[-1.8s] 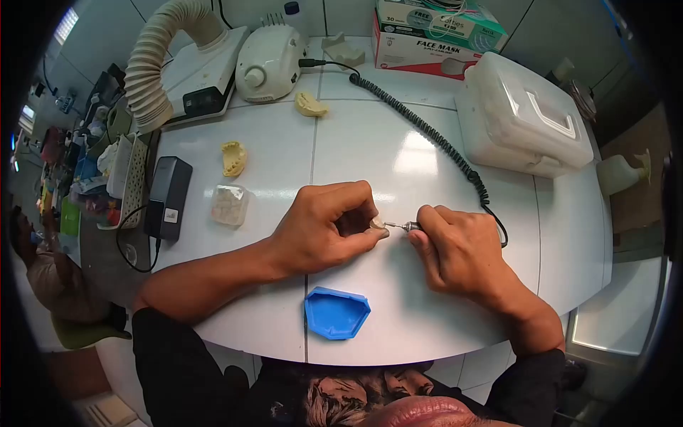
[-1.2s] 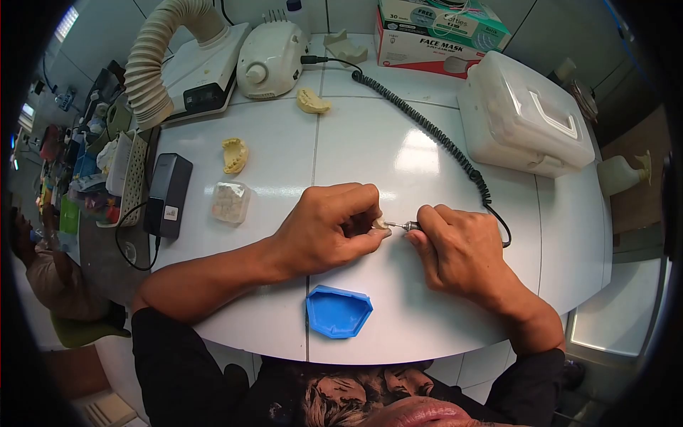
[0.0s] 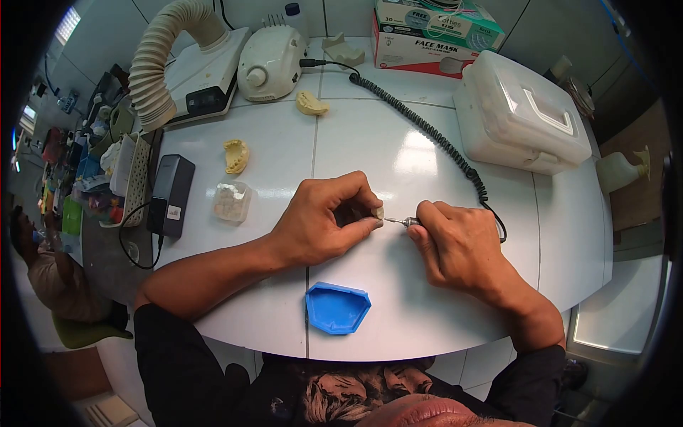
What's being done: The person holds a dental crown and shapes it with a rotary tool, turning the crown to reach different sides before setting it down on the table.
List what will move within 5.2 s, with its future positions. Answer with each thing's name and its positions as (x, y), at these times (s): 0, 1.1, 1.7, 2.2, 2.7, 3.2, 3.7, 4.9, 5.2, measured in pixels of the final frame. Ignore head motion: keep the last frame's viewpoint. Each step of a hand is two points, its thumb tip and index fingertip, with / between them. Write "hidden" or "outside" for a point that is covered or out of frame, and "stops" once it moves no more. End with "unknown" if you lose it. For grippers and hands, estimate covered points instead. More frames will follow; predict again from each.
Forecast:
small ivory dental crown: (379, 213) (380, 217) (380, 217) (379, 212) (379, 208) (374, 193) (373, 194) (370, 186) (374, 193)
left hand: (374, 225)/(372, 210) (375, 230)/(372, 216) (375, 228)/(372, 218) (374, 229)/(373, 212) (374, 224)/(374, 205) (371, 211)/(374, 185) (373, 212)/(373, 184) (375, 205)/(379, 178) (375, 210)/(381, 187)

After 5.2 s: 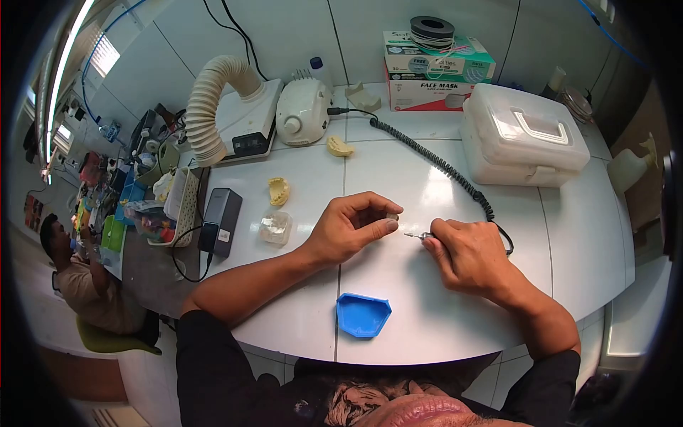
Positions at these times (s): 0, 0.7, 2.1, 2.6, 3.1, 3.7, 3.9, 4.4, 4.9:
small ivory dental crown: (392, 217) (394, 232) (399, 237) stops
left hand: (393, 231)/(397, 212) (394, 247)/(394, 226) (397, 246)/(399, 234) (397, 249)/(399, 237) stops

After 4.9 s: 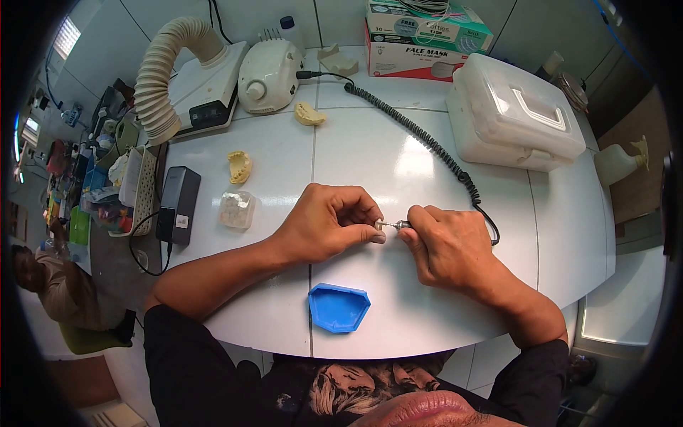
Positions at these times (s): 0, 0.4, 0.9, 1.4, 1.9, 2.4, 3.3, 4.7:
small ivory dental crown: (379, 224) (379, 224) (378, 225) (379, 225) (378, 214) (372, 203) (377, 217) (379, 223)
left hand: (376, 236)/(375, 225) (375, 236)/(376, 225) (377, 236)/(376, 225) (374, 235)/(377, 224) (373, 222)/(383, 210) (372, 219)/(382, 202) (369, 225)/(376, 213) (377, 235)/(380, 222)

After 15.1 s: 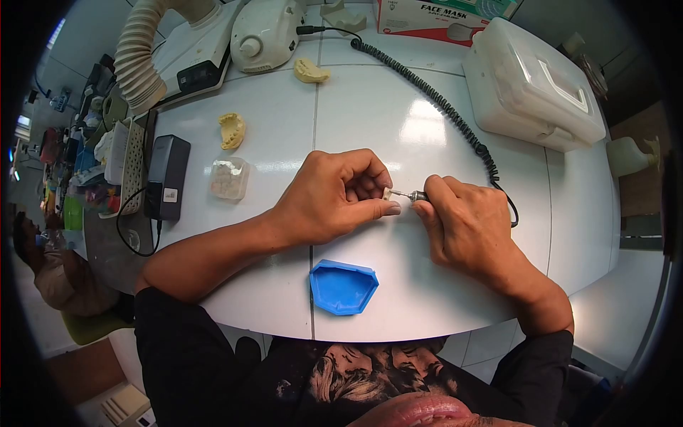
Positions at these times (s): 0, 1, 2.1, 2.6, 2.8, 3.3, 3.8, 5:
small ivory dental crown: (386, 193) (388, 185) (389, 179) (389, 180) (389, 181) (387, 180) (386, 181) (385, 187)
left hand: (393, 213)/(382, 193) (392, 199)/(382, 183) (397, 193)/(377, 185) (396, 196)/(377, 187) (396, 196)/(377, 188) (394, 194)/(377, 185) (393, 195)/(376, 187) (391, 199)/(376, 191)
right hand: (416, 205)/(440, 206) (420, 197)/(441, 202) (416, 189)/(440, 196) (416, 191)/(439, 197) (416, 191)/(439, 197) (417, 193)/(439, 197) (417, 191)/(439, 197) (416, 198)/(439, 200)

